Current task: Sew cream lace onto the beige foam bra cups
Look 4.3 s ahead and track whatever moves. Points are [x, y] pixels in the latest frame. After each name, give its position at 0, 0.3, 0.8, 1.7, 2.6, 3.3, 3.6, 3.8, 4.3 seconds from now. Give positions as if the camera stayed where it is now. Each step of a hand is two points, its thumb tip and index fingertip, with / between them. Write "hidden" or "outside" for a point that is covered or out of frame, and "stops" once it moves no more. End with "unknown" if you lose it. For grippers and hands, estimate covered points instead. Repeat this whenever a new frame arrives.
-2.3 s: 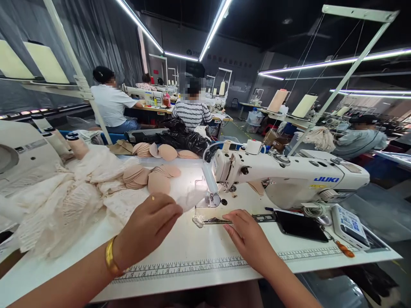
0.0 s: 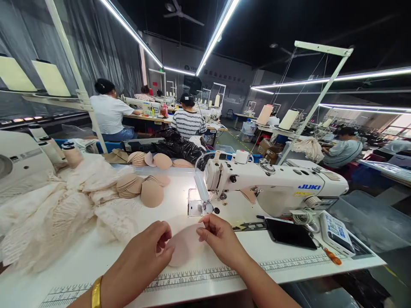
cream lace piece: [186, 257] [182, 276] [174, 193] [194, 211] [195, 212] [198, 214] [198, 215] [199, 215] [196, 202]
beige foam bra cup: [184, 245] [184, 270] [176, 203] [198, 214] [198, 213] [199, 210] [200, 211] [200, 211] [197, 203]
left hand: [171, 243]/[168, 242] [184, 268]/[199, 237] [163, 217]/[162, 221] [190, 217]/[191, 229] [195, 217]/[196, 225] [204, 207]/[200, 213] [202, 208]/[201, 213] [201, 208]/[200, 212] [195, 201]/[196, 207]
right hand: [195, 229]/[198, 229] [196, 245]/[194, 248] [197, 220]/[189, 226] [213, 223]/[206, 226] [214, 222]/[205, 223] [216, 218]/[205, 213] [216, 219]/[205, 215] [216, 219]/[205, 215] [213, 216]/[205, 214]

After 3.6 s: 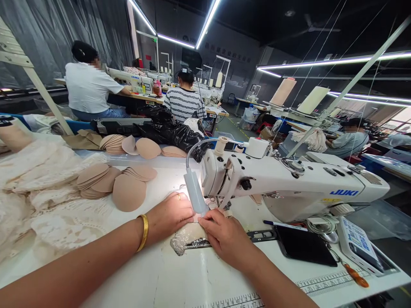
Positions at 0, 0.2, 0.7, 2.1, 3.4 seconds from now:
cream lace piece: [189, 224] [190, 223] [187, 207] outside [156, 275]
beige foam bra cup: [191, 217] [192, 217] [188, 207] outside outside
left hand: [195, 214]/[193, 220] [194, 214]/[192, 219] [185, 204]/[187, 212] unknown
right hand: [213, 228]/[198, 224] [212, 228]/[199, 223] [209, 226]/[198, 224] [198, 267]/[178, 245] outside/[201, 242]

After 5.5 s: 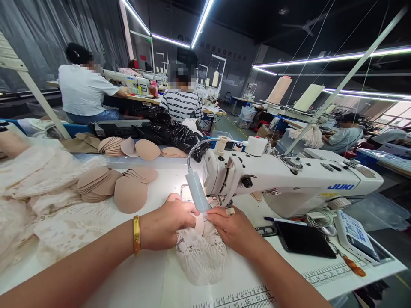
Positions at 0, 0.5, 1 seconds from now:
cream lace piece: [201, 252] [201, 248] [201, 237]
beige foam bra cup: [198, 222] [196, 217] [196, 214]
left hand: [175, 234]/[180, 239] [173, 234]/[182, 235] [188, 223]/[198, 226]
right hand: [217, 220]/[205, 221] [221, 222]/[210, 227] [226, 212]/[215, 211]

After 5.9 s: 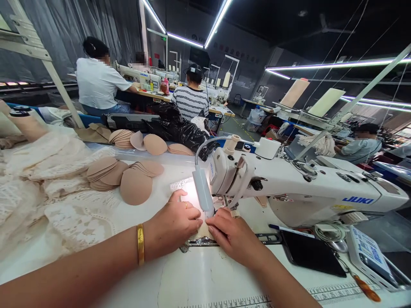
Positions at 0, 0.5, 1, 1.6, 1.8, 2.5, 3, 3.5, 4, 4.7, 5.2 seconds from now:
cream lace piece: [186, 190] [180, 184] [185, 184] stops
beige foam bra cup: [193, 198] [186, 187] [189, 186] stops
cream lace piece: [78, 219] [78, 219] [80, 236] outside outside [130, 301] [135, 294] [127, 294] outside [165, 201] [169, 207]
beige foam bra cup: hidden hidden hidden hidden hidden hidden [104, 175] [116, 211] [142, 290] [167, 219] [190, 219]
left hand: [192, 221]/[191, 229] [191, 219]/[197, 217] [95, 296]/[113, 277] [134, 291]/outside [101, 294]/[101, 305] [126, 217]/[130, 208] [111, 169]/[111, 162] unknown
right hand: [212, 227]/[205, 227] [214, 218]/[206, 213] [208, 229]/[201, 230] [152, 281]/[168, 230] [148, 294]/[158, 276] [171, 247]/[176, 257] [171, 242]/[175, 255] [184, 237]/[177, 244] [168, 292]/[158, 288] [194, 235]/[180, 242] [208, 227]/[194, 230]

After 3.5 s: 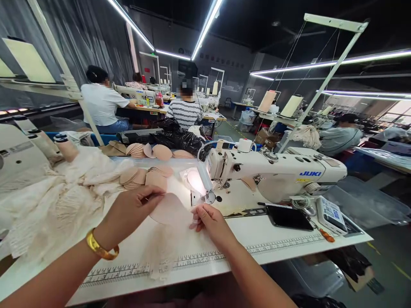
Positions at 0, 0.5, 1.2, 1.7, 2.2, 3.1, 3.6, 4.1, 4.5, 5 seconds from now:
cream lace piece: [166, 244] [165, 255] [181, 188] [181, 197] [185, 196] [192, 201] [191, 198] [183, 200] [170, 246] [170, 243]
beige foam bra cup: [148, 199] [177, 233] [185, 195] [198, 203] [200, 203] [203, 200] [203, 198] [198, 209] [185, 239] [189, 239]
right hand: [196, 204]/[192, 215] [192, 233]/[186, 232] [203, 202]/[194, 208] [212, 207]/[202, 209] [215, 207]/[206, 212] [216, 205]/[209, 205] [216, 204]/[209, 204] [201, 206]/[202, 196] [200, 243]/[204, 223] [206, 249]/[208, 231]

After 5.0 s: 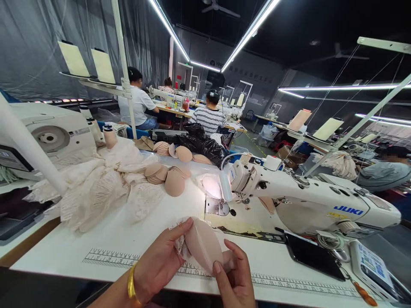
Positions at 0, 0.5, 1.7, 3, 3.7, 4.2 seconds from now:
cream lace piece: [184, 243] [217, 260] [220, 239] [219, 222] [223, 217] [216, 213]
beige foam bra cup: [204, 245] [221, 259] [219, 218] [220, 211] [220, 207] [218, 217]
left hand: [195, 219]/[197, 223] [215, 271]/[216, 277] [206, 226]/[208, 231] [208, 207]/[209, 215] [213, 212]/[212, 217] [208, 222]/[217, 221]
right hand: [218, 260]/[221, 242] [225, 250]/[226, 230] [232, 214]/[223, 214] [235, 219]/[226, 218] [239, 211]/[230, 207] [235, 216]/[226, 217]

